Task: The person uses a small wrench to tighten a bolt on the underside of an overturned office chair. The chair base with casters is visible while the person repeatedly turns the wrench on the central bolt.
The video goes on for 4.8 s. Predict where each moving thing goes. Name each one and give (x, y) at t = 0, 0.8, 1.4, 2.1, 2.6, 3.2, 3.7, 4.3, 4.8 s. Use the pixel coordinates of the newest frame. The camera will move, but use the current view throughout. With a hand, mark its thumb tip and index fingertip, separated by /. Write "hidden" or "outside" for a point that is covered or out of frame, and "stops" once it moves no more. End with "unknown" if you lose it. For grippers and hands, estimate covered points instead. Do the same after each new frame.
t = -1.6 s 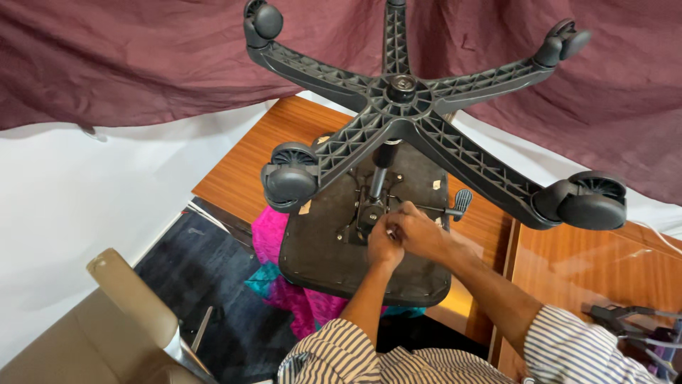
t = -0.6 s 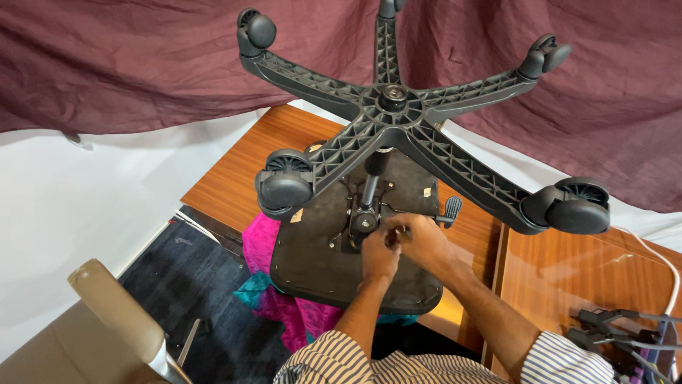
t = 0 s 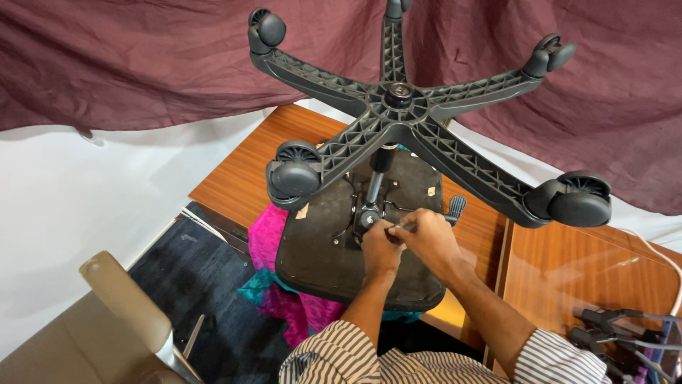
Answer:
left hand: (403, 235)/(396, 231) (413, 239)/(407, 231) (417, 240)/(405, 229) (411, 240)/(405, 227) (412, 240)/(407, 226) (417, 242)/(409, 235) (412, 240)/(407, 231) (414, 241)/(409, 232) (420, 242)/(412, 233)
right hand: (396, 234)/(406, 227) (411, 235)/(400, 224) (400, 233)/(403, 229) (395, 231)/(400, 217) (397, 237)/(393, 230) (403, 233)/(409, 236) stops

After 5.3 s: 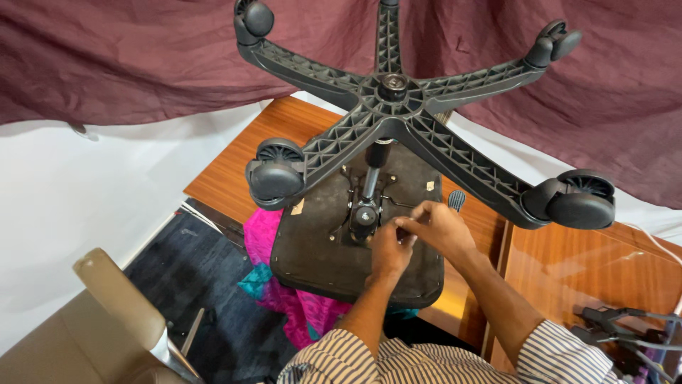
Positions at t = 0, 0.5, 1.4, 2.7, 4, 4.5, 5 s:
left hand: (416, 233)/(411, 222) (413, 232)/(409, 218) (413, 231)/(403, 210) (413, 231)/(396, 200) (417, 229)/(395, 200) (415, 231)/(400, 211) (410, 231)/(401, 201)
right hand: (403, 225)/(417, 224) (399, 224)/(406, 211) (400, 226)/(396, 211) (404, 227)/(396, 217) (406, 225)/(411, 221) (405, 228)/(411, 221) (403, 228)/(397, 213)

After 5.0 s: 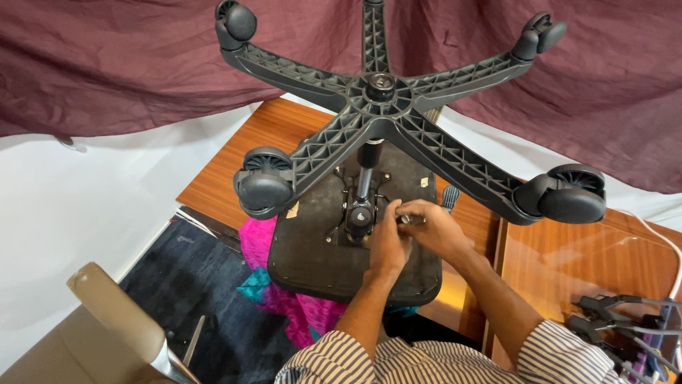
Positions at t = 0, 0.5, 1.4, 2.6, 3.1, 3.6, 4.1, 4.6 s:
right hand: (400, 228)/(394, 213) (400, 225)/(395, 214) (402, 227)/(403, 215) (401, 229)/(395, 214) (400, 225)/(394, 213) (401, 225)/(406, 219) (403, 224)/(396, 209) (403, 229)/(402, 216)

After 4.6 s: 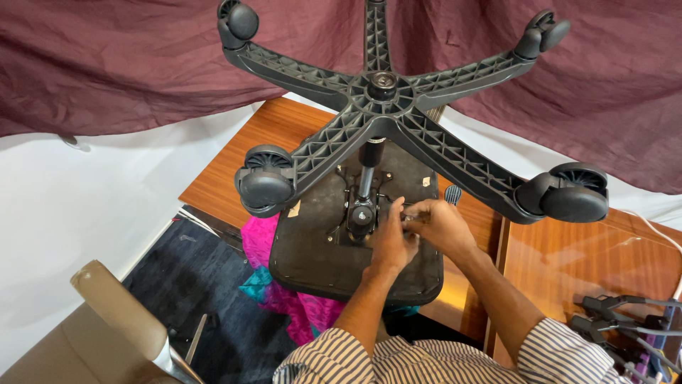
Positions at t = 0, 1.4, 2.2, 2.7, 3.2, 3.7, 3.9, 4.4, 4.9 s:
left hand: (416, 232)/(401, 197) (408, 227)/(398, 196) (408, 233)/(391, 195) (416, 234)/(390, 199) (413, 228)/(389, 197) (411, 232)/(402, 221) (410, 234)/(405, 224) stops

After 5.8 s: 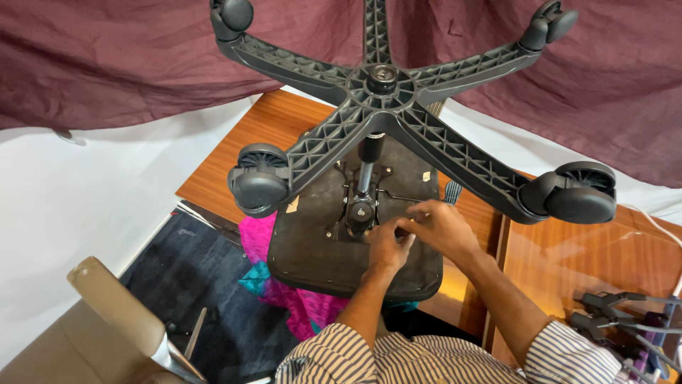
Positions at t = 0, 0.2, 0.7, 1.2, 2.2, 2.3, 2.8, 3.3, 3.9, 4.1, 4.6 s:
left hand: (414, 234)/(408, 225) (412, 230)/(407, 223) (412, 233)/(407, 224) (414, 233)/(412, 223) (411, 230)/(406, 219) (411, 227)/(407, 216) (411, 225)/(405, 211) (409, 227)/(400, 217) (402, 231)/(392, 217) (403, 233)/(395, 220) (404, 235)/(398, 221)
right hand: (404, 224)/(412, 213) (401, 229)/(395, 218) (407, 222)/(416, 220) (402, 223)/(409, 209) (397, 230)/(390, 216) (396, 220)/(409, 219) (409, 224)/(397, 211) (406, 220)/(391, 212) stops

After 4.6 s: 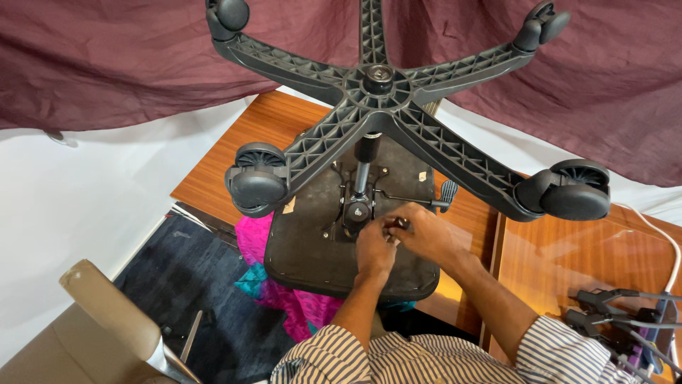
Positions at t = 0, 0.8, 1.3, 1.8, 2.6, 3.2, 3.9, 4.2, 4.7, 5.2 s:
small dark-handled wrench/driver tool: (395, 225) (404, 236) (403, 234) (401, 237) (386, 224) (396, 222) stops
left hand: (400, 235)/(394, 220) (406, 253)/(390, 233) (401, 269)/(379, 232) (400, 265)/(378, 234) (390, 232)/(384, 222) (403, 233)/(393, 221) (406, 230)/(404, 214) (403, 232)/(397, 214) (406, 230)/(401, 215) (405, 230)/(403, 215)
right hand: (394, 230)/(388, 216) (410, 239)/(405, 233) (407, 242)/(401, 233) (407, 237)/(404, 231) (394, 225)/(378, 211) (397, 228)/(399, 212) (402, 225)/(389, 211) (402, 224)/(396, 213) (404, 221)/(393, 211) (400, 227)/(390, 214)

